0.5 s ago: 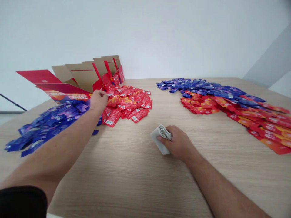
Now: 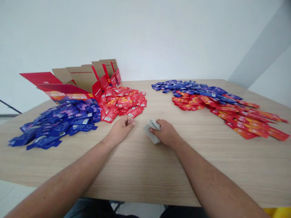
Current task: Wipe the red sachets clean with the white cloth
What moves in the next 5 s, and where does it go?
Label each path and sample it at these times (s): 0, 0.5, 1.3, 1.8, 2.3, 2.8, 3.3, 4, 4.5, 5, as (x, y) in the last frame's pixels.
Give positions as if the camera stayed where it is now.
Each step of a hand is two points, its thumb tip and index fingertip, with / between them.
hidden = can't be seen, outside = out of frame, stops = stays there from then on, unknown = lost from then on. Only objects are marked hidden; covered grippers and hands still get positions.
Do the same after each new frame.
folded white cloth: (153, 131) (147, 135) (149, 136) (149, 135) (147, 131) (134, 118) (138, 121) (166, 112) (166, 116) (165, 116)
bunch of red sachets: (186, 103) (186, 103) (182, 102) (179, 107) (170, 118) (156, 136) (149, 141) stops
left hand: (135, 122)/(133, 123) (146, 130)/(146, 126) (146, 131)/(146, 127) (146, 130)/(147, 127) (145, 126)/(144, 123) (131, 116)/(127, 112) (134, 118)/(130, 114) (139, 123)/(138, 119) (141, 129)/(141, 123) (134, 130)/(134, 132)
right hand: (150, 129)/(154, 129) (148, 139)/(147, 132) (180, 99)/(183, 96) (177, 104)/(179, 101) unknown

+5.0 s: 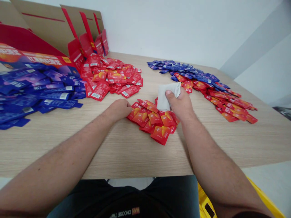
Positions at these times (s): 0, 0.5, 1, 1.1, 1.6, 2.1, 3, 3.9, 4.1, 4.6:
folded white cloth: (167, 96) (167, 97) (169, 95) (168, 96) (163, 99) (155, 104) (148, 113) (152, 107) (145, 118) (152, 109)
red sachet: (136, 111) (141, 110) (132, 105) (135, 107) (140, 97) (146, 105) (146, 103) (142, 105) (144, 104) (143, 107)
left hand: (129, 110)/(129, 113) (137, 107)/(135, 109) (128, 103)/(126, 104) (131, 103)/(130, 105) (134, 96)/(132, 100) (143, 106)/(141, 109) (142, 107)/(141, 109) (143, 105)/(137, 106) (141, 103)/(136, 106) (142, 106)/(137, 107)
right hand: (166, 91)/(167, 90) (165, 92)/(167, 91) (167, 90)/(169, 89) (167, 90)/(168, 90) (161, 93)/(160, 93) (151, 100)/(155, 102) (149, 107)/(151, 104) (147, 108)/(150, 106) (144, 114)/(147, 110) (149, 107)/(153, 105)

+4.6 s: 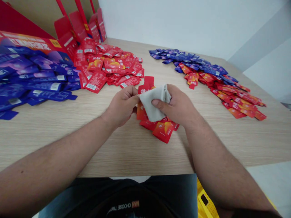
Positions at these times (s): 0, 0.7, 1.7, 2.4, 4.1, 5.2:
folded white cloth: (154, 102) (151, 103) (154, 103) (149, 113) (175, 86) (179, 83)
red sachet: (144, 101) hidden (145, 99) (143, 93) hidden hidden
right hand: (151, 101)/(156, 98) (150, 98)/(149, 91) (150, 101)/(154, 98) (148, 112)/(153, 108) (175, 82)/(178, 85) (178, 80)/(181, 83)

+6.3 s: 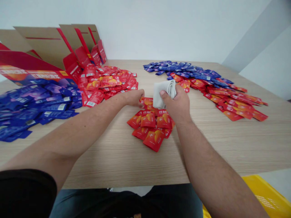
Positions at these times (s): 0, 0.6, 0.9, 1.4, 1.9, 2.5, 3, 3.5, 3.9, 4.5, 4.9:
folded white cloth: (163, 94) (143, 116) (141, 113) (145, 111) (145, 109) (139, 119) (135, 124) (147, 107) (138, 121) (137, 128) (159, 98)
red sachet: (148, 103) (136, 104) (133, 100) (130, 117) (127, 119) (126, 116) (125, 114) (131, 131) (126, 121) (125, 115) (129, 121)
left hand: (142, 107)/(143, 98) (138, 100)/(139, 93) (132, 100)/(127, 99) (132, 113)/(128, 116) (132, 114)/(126, 116) (131, 115)/(126, 114) (130, 114)/(124, 114) (136, 124)/(133, 124) (132, 116)/(127, 115) (128, 111)/(121, 112) (128, 113)/(124, 112)
right hand: (162, 92)/(166, 93) (141, 115)/(145, 111) (136, 111)/(140, 107) (140, 111)/(145, 109) (140, 108)/(147, 107) (134, 124)/(138, 119) (132, 127)/(136, 122) (140, 107)/(147, 105) (134, 118)/(142, 114) (133, 129)/(138, 123) (155, 92)/(156, 92)

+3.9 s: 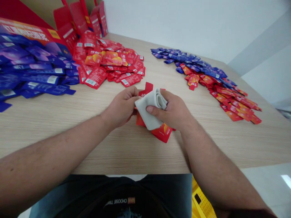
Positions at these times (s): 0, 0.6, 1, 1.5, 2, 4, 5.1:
folded white cloth: (151, 108) (148, 116) (175, 86) (150, 103) (152, 103) (172, 89) (175, 85)
red sachet: (143, 106) (143, 98) (149, 106) (139, 109) (143, 111) (116, 57) (112, 55)
left hand: (145, 101)/(139, 100) (141, 96)/(133, 95) (143, 97)/(137, 96) (151, 100)/(146, 98) (147, 99)/(142, 100) (111, 59)/(112, 63) (135, 102)/(133, 105)
right hand: (148, 104)/(155, 101) (144, 117)/(149, 111) (176, 78)/(172, 79) (145, 101)/(151, 99) (148, 101)/(156, 99) (170, 85)/(174, 87) (174, 83)/(177, 83)

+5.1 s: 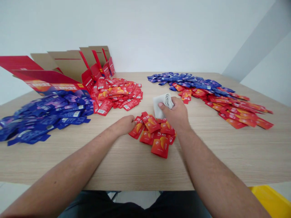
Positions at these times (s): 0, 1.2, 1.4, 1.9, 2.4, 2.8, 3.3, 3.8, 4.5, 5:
folded white cloth: (162, 105) (149, 118) (147, 119) (145, 120) (145, 120) (150, 115) (153, 113) (139, 130) (160, 107) (143, 122)
red sachet: (137, 128) (135, 129) (134, 129) (134, 130) (134, 130) (134, 131) (134, 130) (131, 120) (134, 121) (128, 126)
left hand: (135, 122)/(133, 125) (139, 126)/(136, 128) (139, 126)/(137, 129) (138, 126)/(136, 129) (138, 126)/(136, 128) (138, 128)/(134, 130) (139, 130)/(133, 131) (135, 121)/(130, 122) (134, 120)/(130, 121) (138, 119)/(135, 117)
right hand: (160, 104)/(164, 103) (144, 119)/(150, 118) (143, 119)/(149, 118) (142, 120)/(148, 119) (142, 120)/(149, 119) (146, 115)/(153, 116) (148, 111)/(154, 112) (135, 131)/(142, 128) (156, 105)/(159, 104) (138, 122)/(145, 119)

